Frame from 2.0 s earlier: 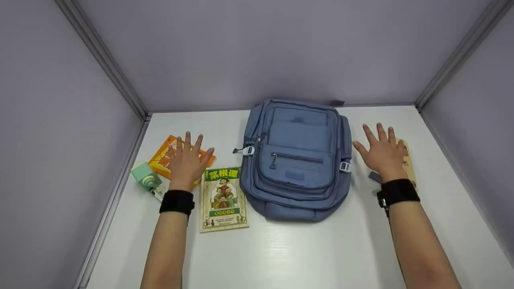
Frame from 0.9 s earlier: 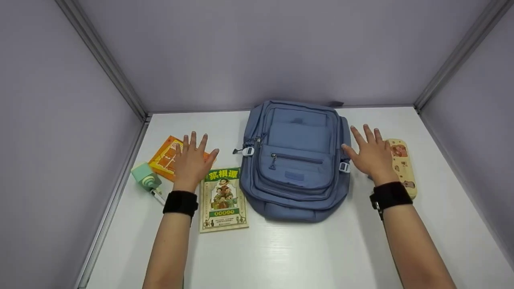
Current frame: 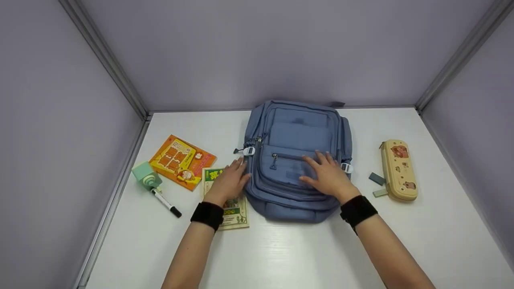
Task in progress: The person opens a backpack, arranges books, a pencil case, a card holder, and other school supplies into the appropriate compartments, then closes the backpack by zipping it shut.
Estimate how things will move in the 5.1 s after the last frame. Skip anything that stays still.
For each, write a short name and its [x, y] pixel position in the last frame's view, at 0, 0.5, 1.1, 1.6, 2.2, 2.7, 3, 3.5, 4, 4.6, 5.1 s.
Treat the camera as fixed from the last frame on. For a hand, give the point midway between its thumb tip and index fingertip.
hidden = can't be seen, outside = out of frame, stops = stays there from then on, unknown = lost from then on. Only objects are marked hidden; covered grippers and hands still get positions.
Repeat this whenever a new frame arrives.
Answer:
left hand: [249, 167] [255, 174] [259, 176] [243, 159] [248, 161] [247, 163] [246, 167] [248, 187] [258, 207] [286, 211] [285, 204]
right hand: [302, 165] [294, 177] [304, 177] stops

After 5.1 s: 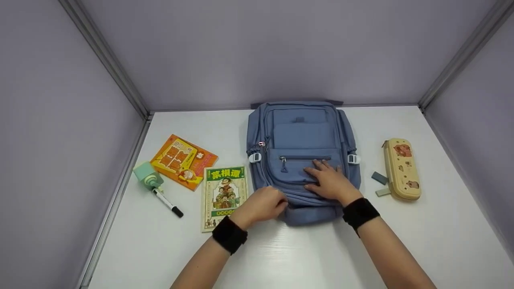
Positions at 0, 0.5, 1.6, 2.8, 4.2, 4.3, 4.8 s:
left hand: [287, 204] [285, 190] [282, 193] [275, 183] [269, 180] stops
right hand: [304, 176] [284, 199] [287, 207] [285, 198] [334, 201] [338, 201] [352, 195]

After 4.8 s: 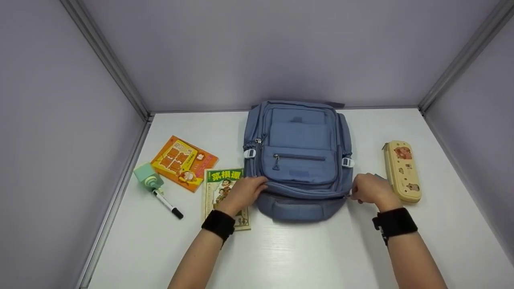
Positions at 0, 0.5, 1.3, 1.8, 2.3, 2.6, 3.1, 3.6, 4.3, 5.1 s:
left hand: [269, 183] [289, 193] [293, 194] [292, 196] [291, 197] [291, 197] [291, 189] [289, 179] [286, 172] [229, 178]
right hand: [353, 197] [353, 196] [363, 185] [361, 175] [359, 165] [358, 166] [318, 165] [307, 179] [318, 178] [320, 164]

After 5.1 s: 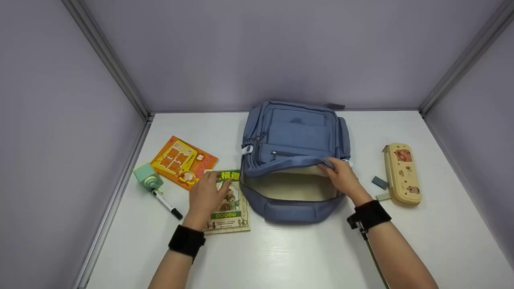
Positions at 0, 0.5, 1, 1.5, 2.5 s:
green and cream illustrated book: [225, 201] [225, 201] [225, 201] [225, 200] [211, 181]
left hand: [229, 179] [213, 206] [212, 215] [216, 218] [192, 169]
right hand: [320, 166] [327, 151] [329, 143] stops

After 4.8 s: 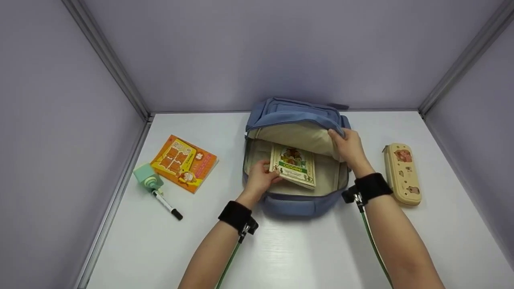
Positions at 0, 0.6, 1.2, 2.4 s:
left hand: [276, 165] [276, 170] [253, 159] [182, 170]

